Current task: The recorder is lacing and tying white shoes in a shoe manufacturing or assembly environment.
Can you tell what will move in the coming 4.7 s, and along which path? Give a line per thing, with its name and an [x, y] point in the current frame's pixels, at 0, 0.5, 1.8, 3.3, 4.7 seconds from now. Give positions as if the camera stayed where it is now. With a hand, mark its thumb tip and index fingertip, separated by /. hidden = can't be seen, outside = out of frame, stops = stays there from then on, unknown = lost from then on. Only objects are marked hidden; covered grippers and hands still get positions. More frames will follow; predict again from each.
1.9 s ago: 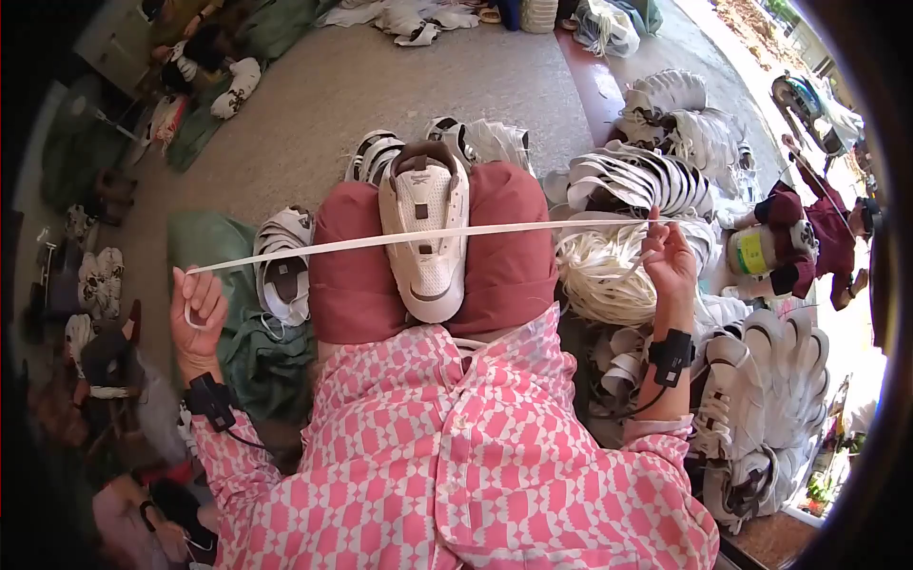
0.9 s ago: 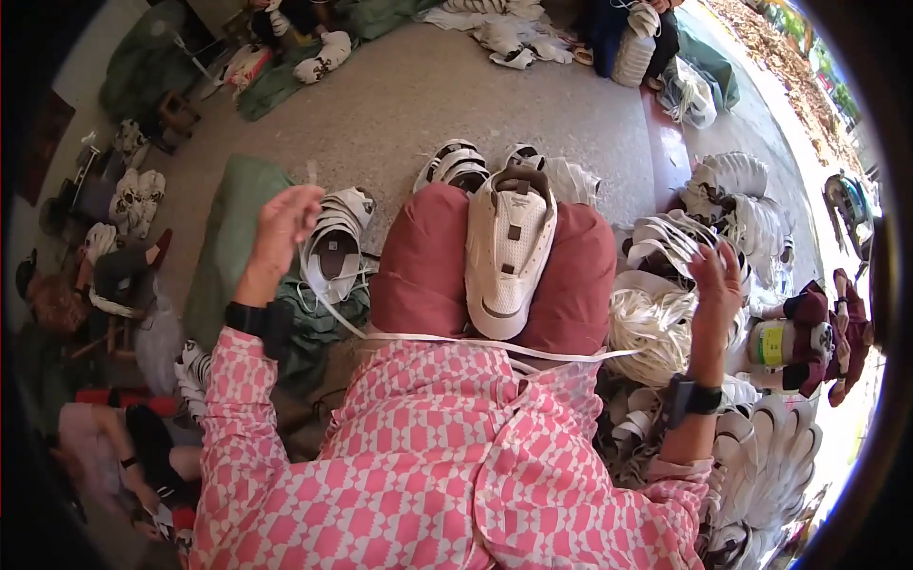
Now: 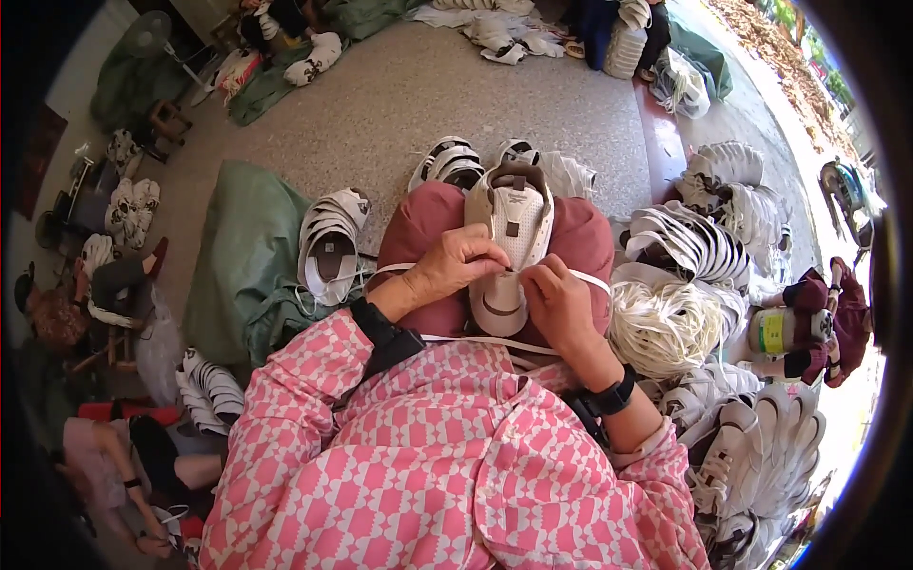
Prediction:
flat white shoelace: [492, 341] [491, 340] [491, 339] [505, 315] [508, 267]
left hand: [499, 270]/[504, 265] [501, 270]/[503, 265] [498, 271]/[497, 262] [248, 228]/[259, 224] [471, 250]/[463, 250]
right hand: [528, 280]/[529, 279] [528, 284]/[528, 282] [520, 271]/[524, 269] [712, 332]/[717, 332] [554, 264]/[556, 263]

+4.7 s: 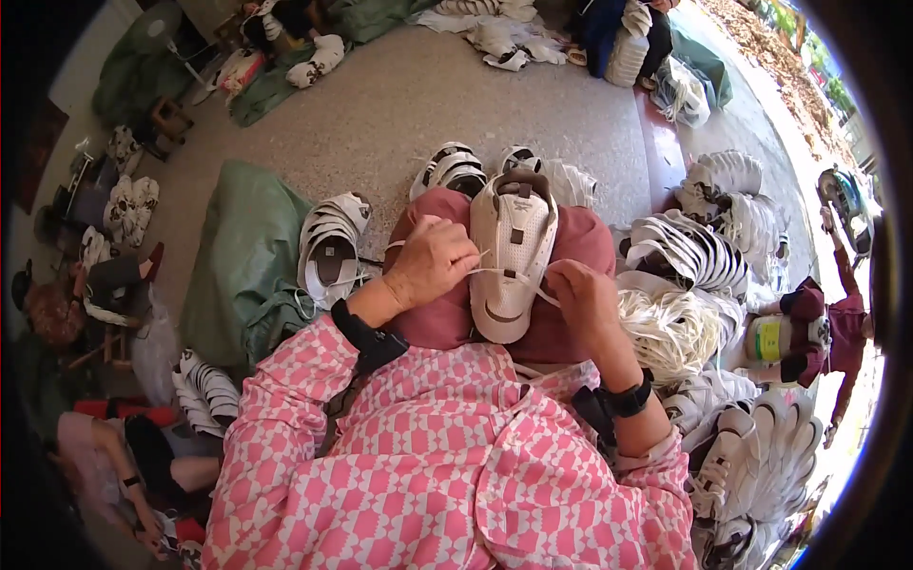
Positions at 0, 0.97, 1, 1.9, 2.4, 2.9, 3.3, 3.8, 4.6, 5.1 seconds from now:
flat white shoelace: [511, 275] [509, 275] [509, 275] [513, 275] [508, 275] [489, 278] [502, 275] [525, 284] [525, 289] [511, 267]
left hand: [474, 257]/[466, 257] [483, 271]/[473, 272] [482, 272]/[473, 272] [481, 272]/[493, 250] [482, 272]/[488, 254] [488, 274]/[483, 260] [487, 271]/[481, 258] [521, 265]/[524, 259] [516, 270]/[525, 265] [511, 217]/[521, 225]
right hand: [556, 272]/[558, 271] [531, 280]/[537, 284] [531, 281]/[538, 284] [521, 231]/[542, 190] [521, 236]/[544, 198] [516, 260]/[510, 245] [515, 252]/[508, 251] [539, 278]/[536, 246] [537, 285]/[546, 259] [524, 274]/[528, 258]

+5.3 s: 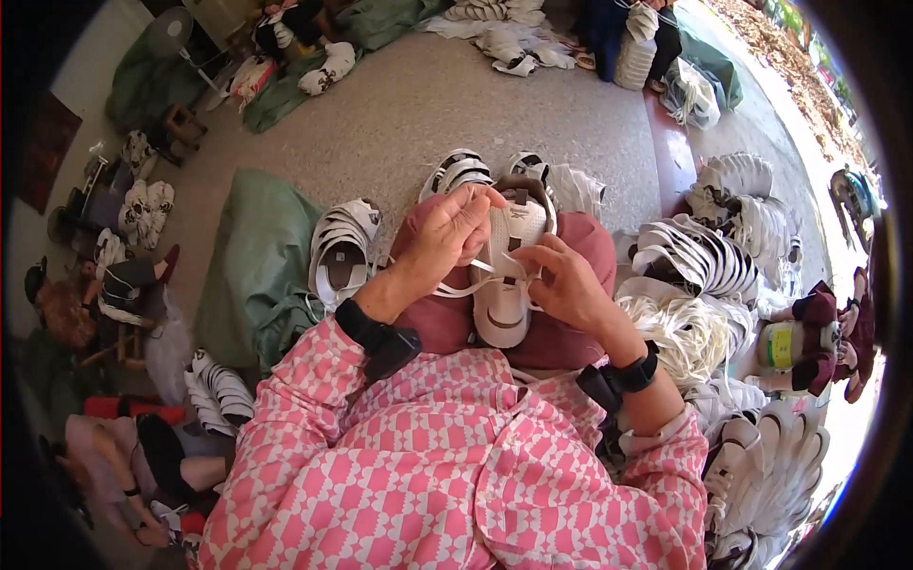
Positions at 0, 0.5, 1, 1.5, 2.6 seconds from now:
flat white shoelace: [505, 278] [493, 283] [520, 280] stops
left hand: [484, 201]/[507, 212] [492, 230]/[513, 217] [506, 257]/[517, 255] [512, 257]/[520, 256] [526, 292]/[539, 234]
right hand: [530, 276]/[522, 256] [518, 279]/[517, 266] [528, 256]/[528, 252] [538, 232]/[535, 230] [585, 218]/[587, 231]

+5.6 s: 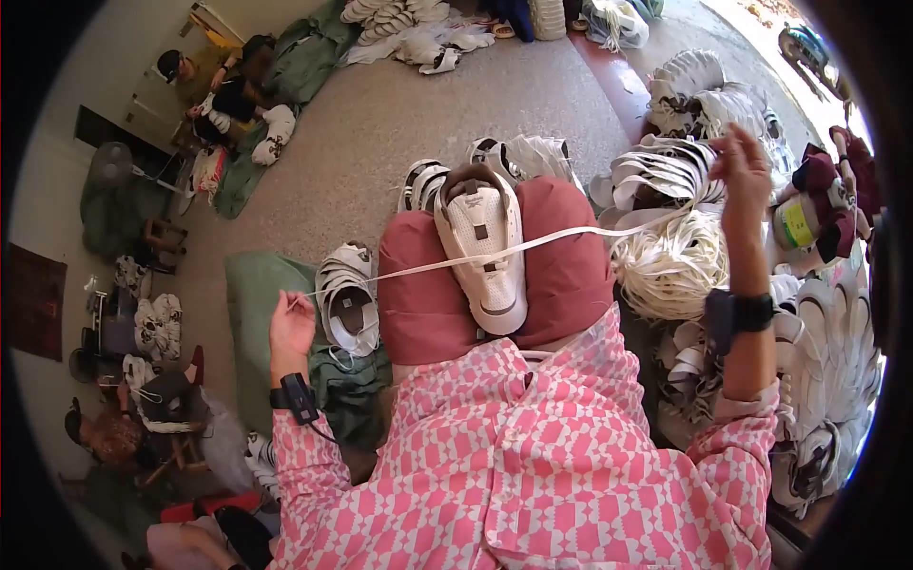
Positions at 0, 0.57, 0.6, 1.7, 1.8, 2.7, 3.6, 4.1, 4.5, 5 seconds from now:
flat white shoelace: [489, 256] [493, 261] [492, 262] [496, 258] [496, 258] [491, 260] [509, 263] stops
left hand: [277, 288]/[288, 294] [257, 347]/[260, 342] [253, 344]/[257, 340] [466, 266]/[461, 270] [470, 264]/[463, 269] [463, 272]/[466, 254] [487, 272]/[477, 264] [473, 284]/[473, 274] [501, 241]/[498, 234] [505, 255]/[508, 247]
right hand: [733, 147]/[727, 134] [536, 254]/[534, 254] [535, 255]/[534, 255] [527, 249]/[531, 258] [527, 247]/[531, 259] [516, 240]/[520, 229] [532, 173]/[533, 183] [712, 54]/[712, 58] [551, 223]/[534, 191] [532, 257]/[521, 229]

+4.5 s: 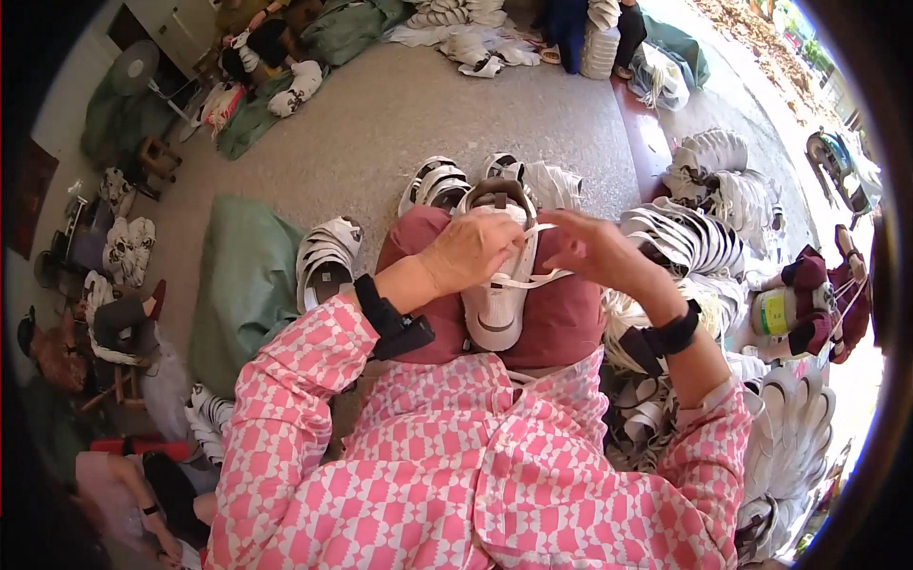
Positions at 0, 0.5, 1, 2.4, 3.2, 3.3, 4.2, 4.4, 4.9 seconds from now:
flat white shoelace: [515, 282] [513, 286] [513, 285] [508, 264] [502, 264] stops
left hand: [513, 258]/[512, 251] [511, 273]/[516, 267] [511, 264]/[507, 260] [496, 265]/[482, 258] [496, 249]/[490, 239] [492, 283]/[486, 249] [312, 193]/[326, 207] [235, 226]/[241, 227] [212, 266]/[223, 252]
right hand: [564, 255]/[557, 221] [537, 282]/[534, 253] [529, 274]/[535, 250] [528, 276]/[527, 268] [530, 247]/[529, 231] [525, 250]/[525, 238] [613, 257]/[622, 265] [704, 235]/[687, 252] [747, 259]/[744, 251]

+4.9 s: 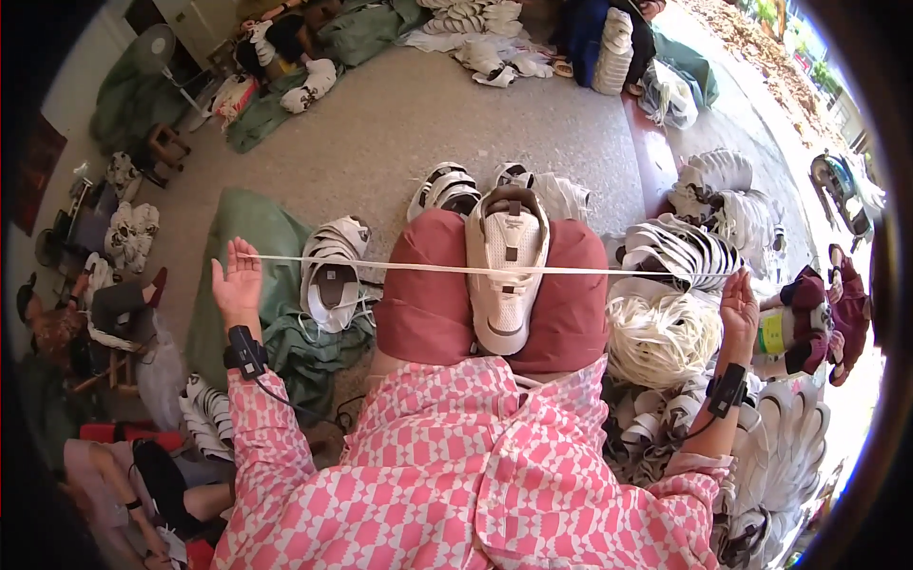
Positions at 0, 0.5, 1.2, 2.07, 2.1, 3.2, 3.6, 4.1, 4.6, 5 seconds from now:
flat white shoelace: [509, 271] [509, 272] [531, 290] [504, 276] [505, 276] [509, 276] stops
left hand: [218, 256]/[229, 243] [426, 234]/[429, 219] [534, 260]/[519, 263] [283, 305]/[284, 312] [282, 307]/[282, 313] [350, 235]/[359, 238] [474, 268]/[472, 266] [475, 262]/[474, 258] [479, 267]/[473, 270] [481, 265]/[474, 272]
right hand: [749, 277]/[746, 269] [745, 262]/[737, 240] [832, 401]/[825, 420] [560, 272]/[558, 270] [558, 273]/[557, 271] [551, 271]/[548, 272] [553, 260]/[555, 246] [519, 245]/[539, 213] stops

